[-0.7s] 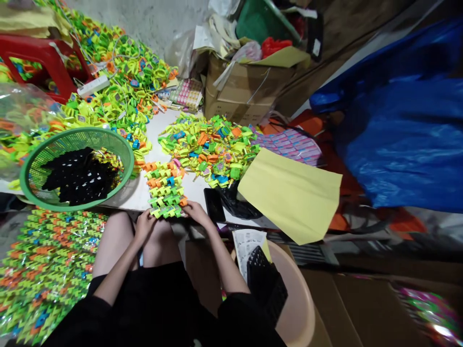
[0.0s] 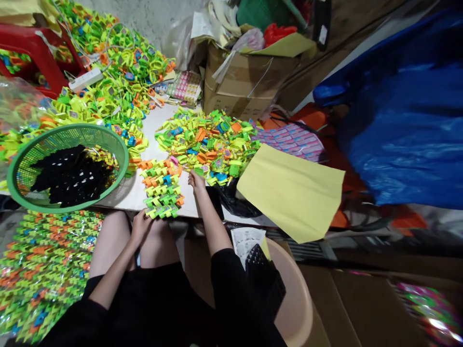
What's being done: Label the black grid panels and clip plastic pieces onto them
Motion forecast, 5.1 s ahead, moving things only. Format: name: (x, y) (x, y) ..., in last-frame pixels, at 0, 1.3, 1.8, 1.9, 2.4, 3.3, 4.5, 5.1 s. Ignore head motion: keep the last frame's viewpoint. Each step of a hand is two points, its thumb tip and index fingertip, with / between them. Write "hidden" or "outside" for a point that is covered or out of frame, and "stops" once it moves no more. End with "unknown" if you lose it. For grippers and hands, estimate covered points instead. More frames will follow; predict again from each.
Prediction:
grid panel filled with colorful pieces: (162, 189) (161, 187) (164, 187) (164, 186) (164, 190) (146, 176) (145, 161) (145, 161)
green plastic piece: (198, 173) (189, 207) (180, 209) (179, 208) (182, 212) hidden hidden hidden
left hand: (153, 216)/(154, 212) (153, 214)/(152, 212) (153, 214)/(152, 211) (153, 214)/(152, 211) (154, 217)/(154, 214) (124, 220)/(125, 214) (79, 202)/(66, 188) (83, 203)/(71, 186)
right hand: (190, 171)/(191, 174) (176, 209)/(175, 207) (177, 208)/(174, 209) (177, 208)/(174, 207) (178, 212)/(172, 206) (159, 198)/(155, 195) (158, 157)/(153, 151) (176, 161)/(178, 163)

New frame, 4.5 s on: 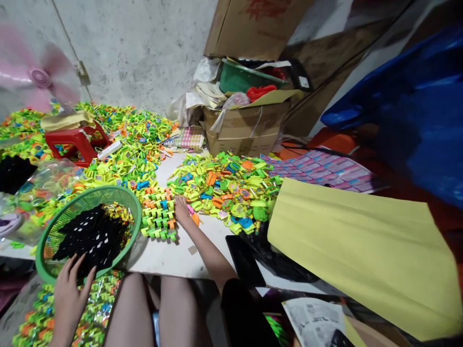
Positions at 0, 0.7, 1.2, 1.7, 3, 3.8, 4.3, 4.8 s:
black grid panel: hidden hidden hidden hidden (183, 293) (189, 284) stops
yellow plastic piece: hidden hidden hidden hidden (188, 199) (182, 253) (179, 251) (172, 248)
right hand: (173, 207)/(169, 200) (193, 208)/(195, 210) (167, 181)/(172, 178) (177, 195)/(181, 193) (190, 207)/(190, 204) (172, 256)/(171, 254) stops

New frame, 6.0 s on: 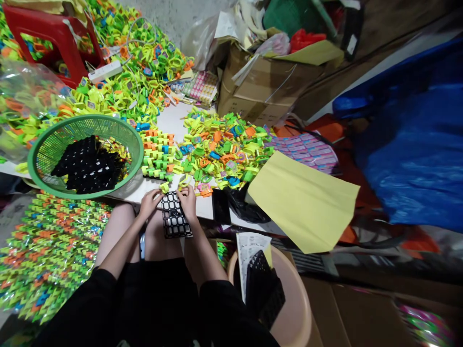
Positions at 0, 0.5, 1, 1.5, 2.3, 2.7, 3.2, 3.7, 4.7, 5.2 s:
yellow plastic piece: (183, 189) (178, 192) (172, 190) (172, 188) (169, 192) stops
orange plastic piece: (205, 192) (205, 192) (205, 192) (205, 192) (197, 190) (180, 194) (175, 190) stops
right hand: (177, 189)/(180, 188) (168, 192)/(168, 193) (166, 192)/(167, 191) (184, 192)/(182, 190) (186, 196)/(185, 196) (171, 197)/(170, 195) (170, 195)/(168, 193) (186, 187)/(183, 182) (174, 194)/(171, 190) (181, 186)/(179, 180)

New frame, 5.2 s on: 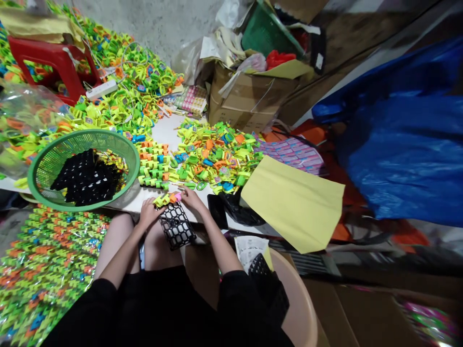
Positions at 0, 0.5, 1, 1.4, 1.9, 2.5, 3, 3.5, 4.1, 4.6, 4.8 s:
green plastic piece: (189, 184) (190, 188) (188, 187) (185, 194) (183, 194) (179, 193) stops
yellow plastic piece: hidden hidden hidden hidden hidden hidden (186, 174) (197, 199) (171, 211) (162, 207) (162, 207)
right hand: (178, 194)/(175, 188) (185, 196)/(185, 195) (180, 194)/(181, 194) (177, 197)/(176, 196) (177, 199)/(175, 198) (175, 199)/(172, 197) (185, 181)/(180, 177) (187, 200)/(186, 201) (160, 215)/(160, 212) (155, 215)/(157, 210) (155, 216)/(158, 211)

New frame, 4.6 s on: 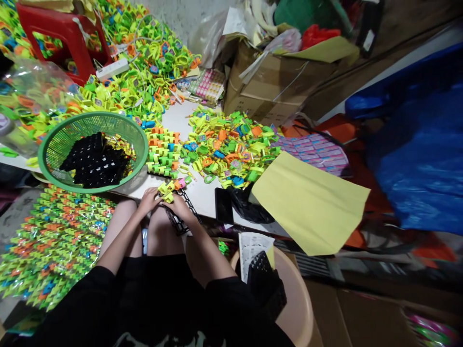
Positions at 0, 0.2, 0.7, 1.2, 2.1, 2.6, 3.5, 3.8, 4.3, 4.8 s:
black grid panel: (180, 208) (179, 209) (185, 205) (187, 205) (189, 204) (187, 204) (178, 208) stops
orange plastic piece: (177, 184) (177, 184) (195, 182) (194, 181) (189, 179) (188, 179) (171, 182) stops
pink plastic piece: (182, 182) (182, 182) (201, 182) (200, 183) (195, 178) (194, 178) (177, 181) stops
green plastic piece: (188, 179) (188, 179) (208, 182) (206, 184) (201, 175) (201, 175) (182, 178) stops
yellow plastic piece: hidden hidden hidden (195, 171) (195, 195) (184, 189) hidden hidden hidden hidden
green plastic piece: hidden hidden hidden hidden hidden hidden (207, 174) (193, 181) (201, 190) (184, 193)
left hand: (162, 196)/(162, 193) (162, 196)/(163, 192) (165, 198)/(165, 192) (178, 209)/(180, 200) (185, 212)/(182, 202) (185, 211)/(181, 203) (163, 198)/(161, 200) stops
right hand: (160, 203)/(162, 198) (160, 203)/(163, 199) (185, 196)/(184, 196) (191, 174)/(191, 172) (184, 194)/(183, 192) (181, 193)/(179, 193) (207, 179)/(208, 172) (200, 179)/(200, 176) (196, 192)/(197, 189) (174, 195)/(172, 193)

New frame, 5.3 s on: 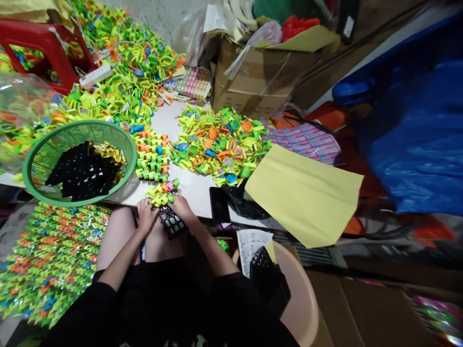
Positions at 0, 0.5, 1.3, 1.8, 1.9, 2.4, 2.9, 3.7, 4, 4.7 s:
yellow plastic piece: hidden hidden (196, 169) (183, 195) (181, 195) (177, 196) (176, 197) hidden hidden hidden
right hand: (166, 202)/(163, 199) (204, 175)/(199, 168) (199, 174)/(194, 174) (174, 197)/(174, 195) (172, 197)/(173, 195) (173, 200)/(169, 196) (170, 200)/(166, 199) (182, 193)/(184, 193) (178, 195)/(175, 194) (176, 199)/(174, 195)

